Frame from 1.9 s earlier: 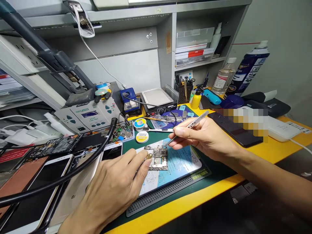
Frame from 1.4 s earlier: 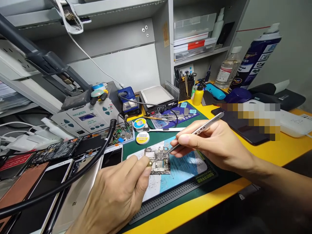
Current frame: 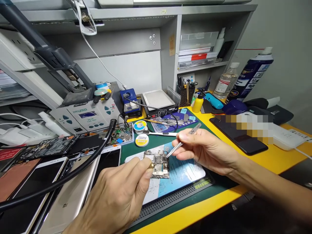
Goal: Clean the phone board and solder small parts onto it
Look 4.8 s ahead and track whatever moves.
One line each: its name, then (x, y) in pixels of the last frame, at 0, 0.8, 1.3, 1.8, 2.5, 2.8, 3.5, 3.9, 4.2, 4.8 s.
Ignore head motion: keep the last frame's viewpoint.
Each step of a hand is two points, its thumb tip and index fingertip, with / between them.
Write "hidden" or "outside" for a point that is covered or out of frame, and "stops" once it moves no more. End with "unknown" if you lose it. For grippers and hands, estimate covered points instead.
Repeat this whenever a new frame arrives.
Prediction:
perforated metal tweezers: (183, 141) (196, 143) (201, 145) (201, 145) (190, 144) (185, 142) (191, 132) (192, 137) (193, 138) (187, 134)
gray soldering pen with brass collar: (149, 167) (149, 170) (149, 168) (148, 167) (136, 171) (146, 170) (154, 165) (158, 166) (158, 167) (156, 164)
left hand: (148, 170)/(154, 167) (147, 172)/(154, 167) (146, 172)/(153, 167) (146, 170)/(153, 167) (156, 167)/(152, 169) (157, 161)/(153, 178) (154, 170)/(158, 171) (157, 170)/(158, 183) (157, 171)/(158, 183) (156, 168)/(155, 184)
right hand: (177, 136)/(176, 142) (182, 152)/(183, 147) (181, 154)/(182, 151) (182, 156)/(183, 153) (179, 155)/(177, 150) (169, 158)/(167, 150) (178, 145)/(182, 144) (176, 147)/(181, 149) (176, 148)/(181, 150) (175, 143)/(179, 148)

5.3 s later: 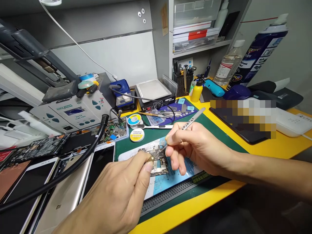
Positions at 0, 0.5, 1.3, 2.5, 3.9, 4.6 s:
perforated metal tweezers: (184, 128) (187, 128) (188, 133) stops
left hand: (149, 163)/(146, 183) (148, 166)/(149, 185) (146, 170)/(152, 179) (144, 170)/(151, 176) (145, 168)/(149, 183) (145, 169)/(149, 184)
right hand: (169, 143)/(172, 147) (169, 146)/(173, 146) (168, 149)/(175, 150) stops

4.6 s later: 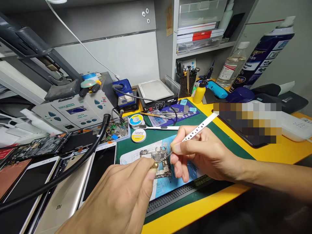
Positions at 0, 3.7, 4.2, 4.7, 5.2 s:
perforated metal tweezers: (192, 135) (192, 125) (190, 127) (187, 127) (190, 128)
gray soldering pen with brass collar: (153, 167) (131, 190) (131, 193) (133, 199) (135, 201)
left hand: (148, 172)/(152, 187) (145, 156)/(150, 162) (162, 155)/(164, 156) (164, 157)/(167, 156) (166, 161)/(167, 159)
right hand: (173, 152)/(178, 150) (174, 130)/(177, 145) (176, 138)/(175, 142) (167, 136)/(169, 138) (168, 141)/(173, 141)

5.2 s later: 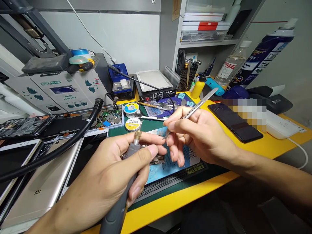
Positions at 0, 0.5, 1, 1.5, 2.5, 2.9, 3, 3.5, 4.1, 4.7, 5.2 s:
perforated metal tweezers: (190, 114) (192, 112) (202, 99) (199, 103) (191, 112) (193, 115) (194, 117) (176, 124) (174, 124) stops
gray soldering pen with brass collar: (125, 185) (124, 184) (118, 155) (122, 148) (87, 155) (115, 161) (117, 164) (117, 161) stops
phone logic board: (156, 158) (156, 158) (149, 149) (139, 150) stops
left hand: (162, 146)/(162, 146) (164, 145)/(164, 149) (144, 162)/(141, 136) (126, 155)/(128, 150) (113, 152)/(119, 152) (131, 155)/(140, 154) (130, 156)/(139, 151) (125, 155)/(134, 153) stops
right hand: (165, 127)/(171, 127) (165, 127)/(169, 126) (178, 111)/(181, 112) (175, 118)/(178, 121) (169, 127)/(176, 131) (166, 137)/(176, 132) (164, 141)/(175, 134) (151, 141)/(160, 143) (144, 144)/(156, 143) stops

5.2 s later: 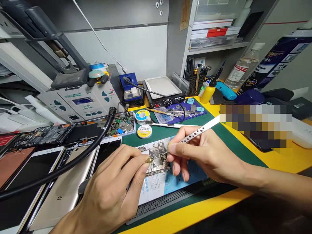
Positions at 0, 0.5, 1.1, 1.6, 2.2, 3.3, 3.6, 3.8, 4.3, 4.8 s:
perforated metal tweezers: (192, 136) (193, 135) (192, 135) (192, 136) (192, 133) (193, 128) (190, 133) (187, 134) (185, 134) (184, 134)
gray soldering pen with brass collar: (136, 170) (136, 170) (136, 170) (136, 170) (131, 166) (137, 168) (125, 166) stops
phone logic board: (155, 159) (155, 159) (155, 159) (155, 159) (155, 159) (158, 166) (155, 168) stops
left hand: (142, 164)/(151, 162) (140, 164)/(150, 161) (140, 165)/(149, 162) (141, 165)/(150, 161) (140, 159)/(147, 156) (144, 165)/(151, 161) stops
right hand: (164, 157)/(176, 154) (163, 155)/(175, 153) (162, 156)/(175, 153) (163, 155)/(174, 152) (166, 152)/(175, 149) (168, 151)/(178, 147) (162, 157)/(174, 151) (162, 156)/(170, 151) (155, 156)/(170, 150) (153, 156)/(170, 150)

